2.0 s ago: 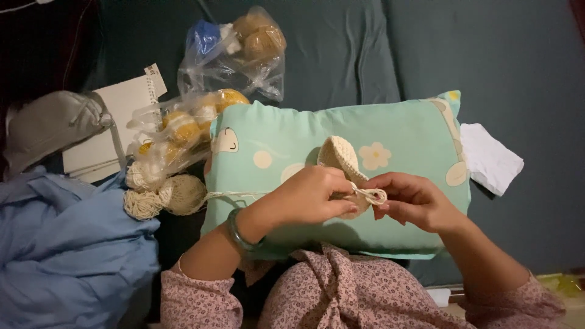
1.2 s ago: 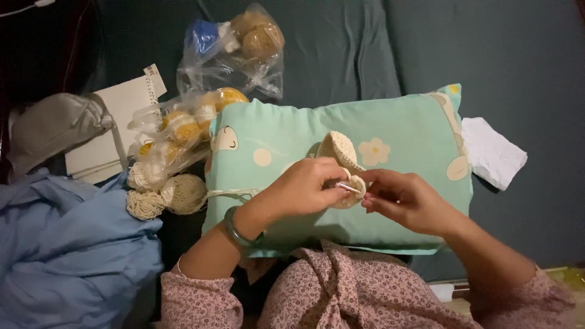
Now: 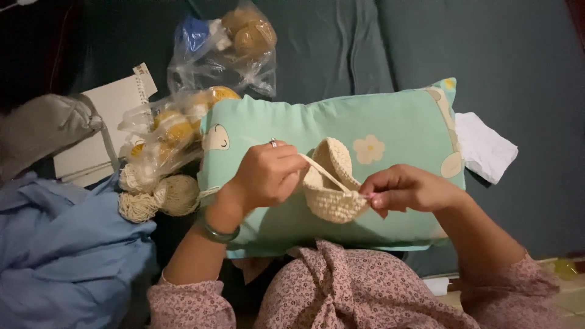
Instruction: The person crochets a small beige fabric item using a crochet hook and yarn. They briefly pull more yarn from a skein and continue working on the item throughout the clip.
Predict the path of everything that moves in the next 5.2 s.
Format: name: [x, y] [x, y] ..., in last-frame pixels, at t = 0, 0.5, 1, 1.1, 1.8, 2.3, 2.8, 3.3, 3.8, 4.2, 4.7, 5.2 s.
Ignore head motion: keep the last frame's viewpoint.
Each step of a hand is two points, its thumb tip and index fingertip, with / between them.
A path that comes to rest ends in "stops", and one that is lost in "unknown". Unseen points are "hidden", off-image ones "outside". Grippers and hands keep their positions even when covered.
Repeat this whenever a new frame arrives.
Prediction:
beige crocheted shoe: [333, 181] [336, 181] [337, 170] [338, 170] [340, 177] [339, 176] [329, 180] [338, 179] [336, 172] [337, 167] [318, 164] [320, 162]
pink-handled crochet hook: [369, 196] [367, 187] [372, 176] [373, 176] [364, 167] [370, 179] [349, 190] [356, 187] [365, 179] [369, 183] [355, 182] [355, 193]
cream yarn strands: [215, 190] [225, 187] [238, 190] [239, 190] [237, 191] [269, 193] [251, 194] [232, 190] [221, 187] [239, 188] [236, 183] [243, 184]
left hand: [296, 168]/[297, 176] [334, 203]/[325, 165] [354, 202]/[349, 193] [352, 201]/[347, 193] [338, 182]/[346, 173] [269, 191]/[282, 195] [281, 203]/[277, 174] [327, 184]/[334, 158] [316, 184]/[321, 167] [354, 195]/[352, 163] [339, 199]/[342, 171] [344, 195]/[350, 185]
right hand: [371, 201]/[369, 211] [362, 195]/[362, 202] [377, 186]/[371, 180] [376, 187]/[369, 178] [354, 201]/[342, 166] [361, 199]/[350, 175] [352, 195]/[337, 184] [357, 194]/[352, 188] [365, 181]/[360, 165] [371, 186]/[358, 168] [365, 189]/[354, 179] [387, 201]/[355, 193]

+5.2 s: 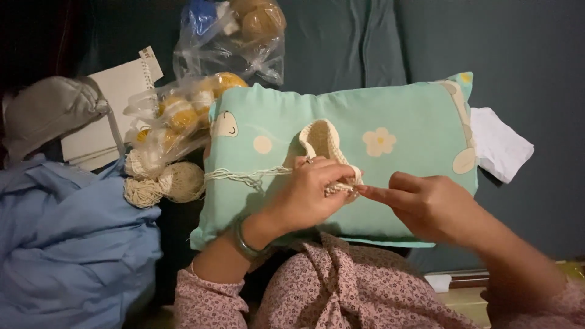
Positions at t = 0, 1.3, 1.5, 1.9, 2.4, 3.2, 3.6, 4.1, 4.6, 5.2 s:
beige crocheted shoe: [327, 155] [317, 145] [318, 145] [324, 147] [327, 148] [328, 145] [328, 152] [323, 151] [324, 157] [325, 156]
pink-handled crochet hook: [362, 189] [355, 172] [360, 175] [372, 189] [356, 177] [359, 175] [363, 178] [364, 180] [370, 194] [366, 194]
cream yarn strands: [247, 175] [245, 175] [244, 174] [247, 175] [239, 177] [248, 177] [241, 178] [235, 176] stops
left hand: [350, 191]/[357, 180] [347, 176]/[344, 155] [345, 178]/[344, 160] [339, 184]/[350, 177] [333, 181]/[340, 167] [353, 174]/[352, 164] [340, 186]/[333, 180] [335, 195]/[330, 187] [333, 210]/[340, 202] [333, 201]/[334, 197]
right hand: [395, 198]/[362, 189] [359, 177]/[358, 172] [362, 181]/[360, 180] [378, 195]/[372, 186] [366, 184]/[354, 172] [363, 177]/[363, 168] [365, 177]/[364, 174] [371, 182]/[369, 187] [383, 193]/[379, 196] [378, 197]/[373, 197]

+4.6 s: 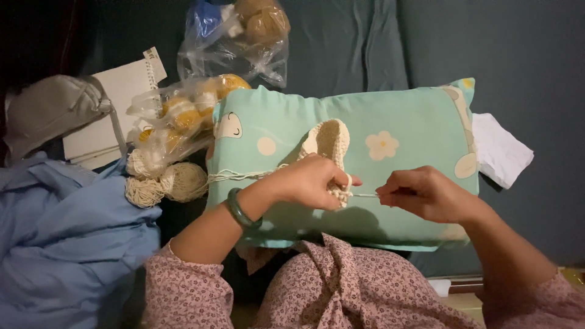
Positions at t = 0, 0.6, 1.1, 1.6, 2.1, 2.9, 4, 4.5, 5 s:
beige crocheted shoe: [328, 157] [329, 157] [332, 158] [332, 158] [333, 160] [334, 162] [341, 162] [325, 148] [324, 146]
pink-handled crochet hook: [374, 196] [369, 195] [369, 189] [371, 189] [371, 193] [377, 204] [365, 196] [359, 183] [364, 180]
cream yarn strands: [240, 175] [238, 176] [237, 177] [239, 177] [239, 176] [241, 177] [247, 180] [252, 178] [259, 180]
left hand: [337, 210]/[344, 202] [337, 201]/[338, 198] [339, 198]/[330, 192] [340, 201]/[337, 196] [337, 207]/[339, 200] [339, 210]/[346, 205] [349, 198]/[352, 193] [349, 183]/[359, 178] [357, 179]/[370, 153]
right hand: [386, 195]/[382, 197] [381, 198]/[376, 199] [379, 196]/[377, 194] [380, 195]/[375, 196] [381, 198]/[376, 199] [386, 207]/[381, 207] [391, 203]/[367, 195] [387, 200]/[363, 185] [373, 189]/[363, 183]

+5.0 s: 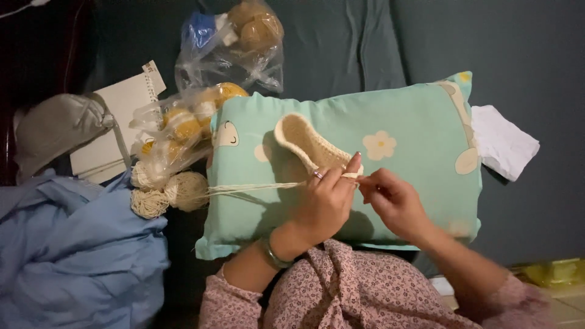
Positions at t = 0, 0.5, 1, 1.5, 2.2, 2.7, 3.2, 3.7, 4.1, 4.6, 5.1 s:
beige crocheted shoe: [316, 150] [320, 157] [322, 155] [321, 152] [320, 162] [320, 162] [324, 164] [310, 162] [310, 165] [309, 165] [310, 159]
pink-handled crochet hook: [359, 181] [357, 186] [368, 196] [363, 183] [361, 187] [362, 194] [351, 189] [351, 189] [364, 188] [354, 190] [351, 191]
cream yarn strands: [254, 187] [241, 190] [252, 186] [252, 186] [243, 185] [245, 184] [242, 187] [239, 189] [237, 189] [235, 190] [243, 189]
left hand: [351, 181]/[361, 155] [344, 194]/[338, 188] [355, 192]/[355, 195] [352, 186]/[353, 153] [337, 206]/[334, 195] [331, 209]/[336, 202] [344, 210]/[349, 201] [338, 194]/[340, 188] [324, 195]/[333, 189] [327, 194]/[331, 189] [339, 197]/[340, 194]
right hand: [369, 189]/[359, 184] [378, 194]/[357, 184] [381, 203]/[363, 190] [366, 190]/[354, 167] [372, 193]/[366, 192] [374, 200]/[372, 200] [370, 197]/[354, 187] [383, 199]/[353, 190] [380, 191]/[352, 183] [375, 194]/[353, 186] [378, 202]/[355, 193]

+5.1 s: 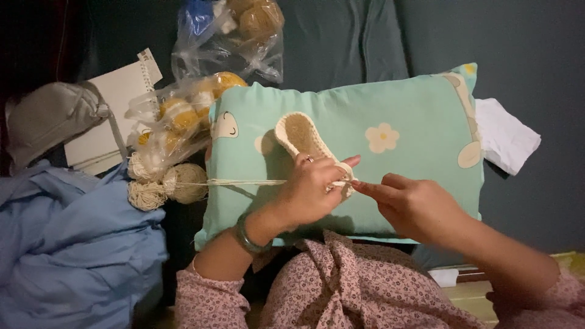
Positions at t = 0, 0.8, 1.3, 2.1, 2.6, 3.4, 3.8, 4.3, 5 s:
pink-handled crochet hook: [355, 185] [360, 181] [370, 190] [369, 176] [367, 182] [357, 177] [360, 186] [363, 183] [372, 188]
left hand: [343, 191]/[344, 188] [346, 184]/[345, 179] [348, 188]/[353, 186] [350, 184]/[346, 176] [329, 194]/[333, 188] [348, 195]/[351, 185] [346, 191]/[344, 187] [359, 184]/[361, 164] [352, 186]/[353, 185]
right hand: [382, 196]/[359, 187] [378, 190]/[362, 179] [382, 197]/[368, 186] [374, 180]/[369, 176] [377, 188]/[374, 188] [376, 188]/[361, 177] [390, 195]/[363, 187] [374, 189]/[361, 183] [386, 198]/[370, 187]

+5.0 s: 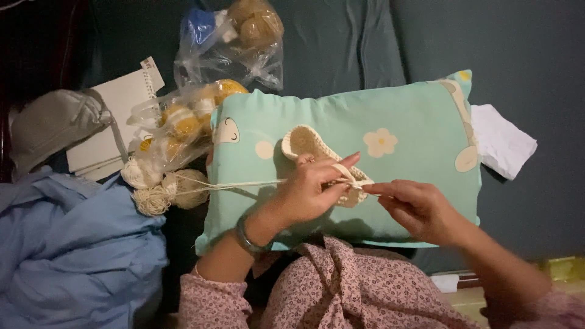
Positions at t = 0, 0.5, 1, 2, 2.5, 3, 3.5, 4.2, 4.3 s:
beige crocheted shoe: [324, 161] [319, 159] [313, 167] [319, 165] [308, 157] [323, 154] [324, 152] [320, 160] [320, 161]
pink-handled crochet hook: [370, 192] [363, 181] [365, 186] [364, 188] [354, 182] [361, 167] [372, 190] [368, 175] [370, 176]
left hand: [351, 189]/[351, 188] [354, 187]/[352, 172] [330, 202]/[332, 193] [347, 200]/[346, 192] [343, 188]/[346, 183] [352, 176]/[348, 173] [348, 182]/[350, 182] [343, 191]/[338, 180] [341, 192]/[338, 180]
right hand: [385, 201]/[368, 190] [363, 184]/[369, 177] [376, 190]/[372, 190] [377, 191]/[362, 182] [388, 192]/[356, 184] [370, 176]/[361, 164] [383, 195]/[367, 183] [376, 181]/[371, 178] [379, 182]/[372, 179]

